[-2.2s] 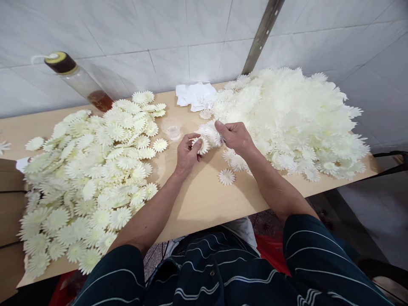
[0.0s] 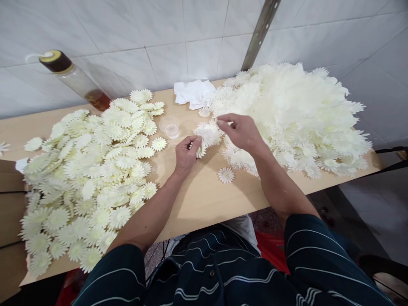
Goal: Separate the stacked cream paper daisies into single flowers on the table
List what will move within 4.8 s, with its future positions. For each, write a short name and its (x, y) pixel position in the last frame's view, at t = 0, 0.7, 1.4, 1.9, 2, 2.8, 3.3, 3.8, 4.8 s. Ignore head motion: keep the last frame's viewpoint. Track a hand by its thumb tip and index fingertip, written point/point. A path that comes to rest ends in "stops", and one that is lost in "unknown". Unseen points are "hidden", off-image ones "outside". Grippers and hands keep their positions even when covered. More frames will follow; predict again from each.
stack of cream paper daisies: (201, 148) (201, 144) (202, 140) (203, 140) (203, 140) (204, 140) (205, 144) (196, 139) (200, 145)
single cream paper daisy: hidden (213, 130) (252, 107) hidden hidden hidden hidden hidden hidden
left hand: (202, 136)/(200, 142) (201, 134)/(198, 134) (202, 136)/(197, 134) (201, 136)/(198, 135) (201, 136)/(199, 136) (196, 134)/(199, 134) (200, 135)/(201, 146) (198, 130)/(194, 141) (203, 139)/(201, 135)
right hand: (216, 119)/(219, 123) (211, 121)/(220, 134) (249, 99)/(246, 107) (205, 129)/(210, 133) (199, 137)/(208, 142) (201, 137)/(220, 142) (198, 135)/(223, 142) (202, 144)/(215, 146) (206, 131)/(219, 137)

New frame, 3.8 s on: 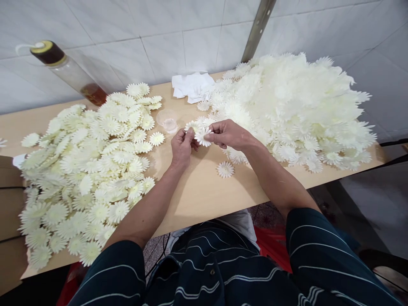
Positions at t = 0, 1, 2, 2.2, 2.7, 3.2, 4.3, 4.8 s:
stack of cream paper daisies: (194, 133) (198, 139) (197, 141) (198, 141) (200, 142) (201, 144) (200, 144) (197, 142)
single cream paper daisy: (204, 133) (207, 126) (219, 117) (225, 112) hidden hidden hidden hidden
left hand: (195, 123)/(192, 135) (201, 132)/(199, 129) (202, 128)/(196, 138) (203, 128)/(197, 139) (205, 130)/(200, 141) (205, 131)/(203, 138) (204, 130)/(199, 137) (200, 128)/(196, 137)
right hand: (199, 137)/(213, 139) (204, 124)/(217, 131) (212, 113)/(224, 123) (224, 103)/(229, 118) (219, 106)/(220, 114) (206, 126)/(217, 133) (197, 135)/(213, 138) (199, 139)/(216, 140)

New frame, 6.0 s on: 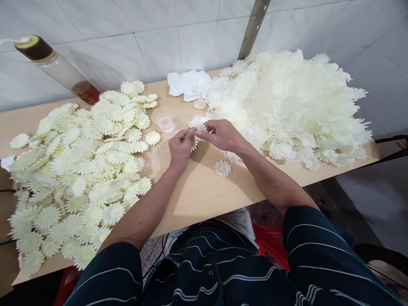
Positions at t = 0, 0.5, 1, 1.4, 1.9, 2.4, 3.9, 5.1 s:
stack of cream paper daisies: (194, 140) (193, 140) (194, 136) (190, 136) (194, 134) (196, 131) (194, 130) (198, 132)
single cream paper daisy: hidden hidden hidden hidden hidden hidden (211, 118) (222, 110)
left hand: (196, 126)/(195, 131) (192, 128)/(191, 127) (191, 129)/(188, 127) (186, 128)/(184, 129) (191, 126)/(187, 127) (185, 123)/(188, 128) (193, 123)/(189, 132) (198, 129)/(195, 133)
right hand: (193, 129)/(207, 135) (200, 119)/(211, 132) (247, 90)/(253, 87) (252, 89)/(259, 81) (188, 135)/(201, 136) (195, 129)/(214, 136) (203, 117)/(220, 126) (221, 105)/(221, 106)

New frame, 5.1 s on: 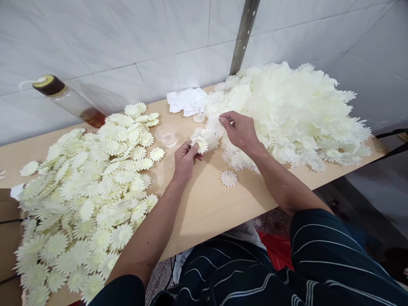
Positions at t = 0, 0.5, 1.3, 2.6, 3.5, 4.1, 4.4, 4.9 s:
single cream paper daisy: hidden hidden hidden hidden hidden (206, 141) (210, 136) (217, 124)
left hand: (201, 142)/(198, 146) (203, 141)/(195, 143) (196, 136)/(193, 147) (199, 139)/(196, 145) (201, 140)/(199, 147) (192, 135)/(191, 146) (194, 136)/(193, 146) (196, 137)/(194, 146)
right hand: (220, 117)/(220, 118) (195, 143)/(210, 148) (196, 146)/(213, 148) (220, 119)/(224, 115) (193, 141)/(210, 148) (200, 140)/(216, 144) (203, 136)/(213, 141) (210, 121)/(216, 129)

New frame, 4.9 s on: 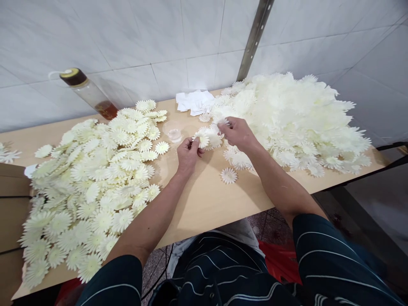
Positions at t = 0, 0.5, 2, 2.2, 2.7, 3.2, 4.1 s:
right hand: (215, 120)/(220, 129) (214, 120)/(216, 127) (199, 139)/(213, 148) (200, 139)/(214, 147) (200, 142)/(212, 145) (208, 136)/(216, 143) (238, 112)/(238, 114)

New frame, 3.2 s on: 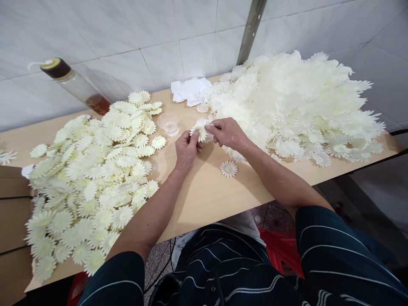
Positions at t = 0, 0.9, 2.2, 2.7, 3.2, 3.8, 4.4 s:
single cream paper daisy: hidden hidden hidden (212, 123) (214, 123) (219, 116) hidden
right hand: (206, 127)/(215, 135) (237, 100)/(238, 102) (200, 131)/(210, 132) (208, 119)/(217, 126) (207, 121)/(217, 125) (221, 114)/(222, 122) (222, 109)/(221, 112)

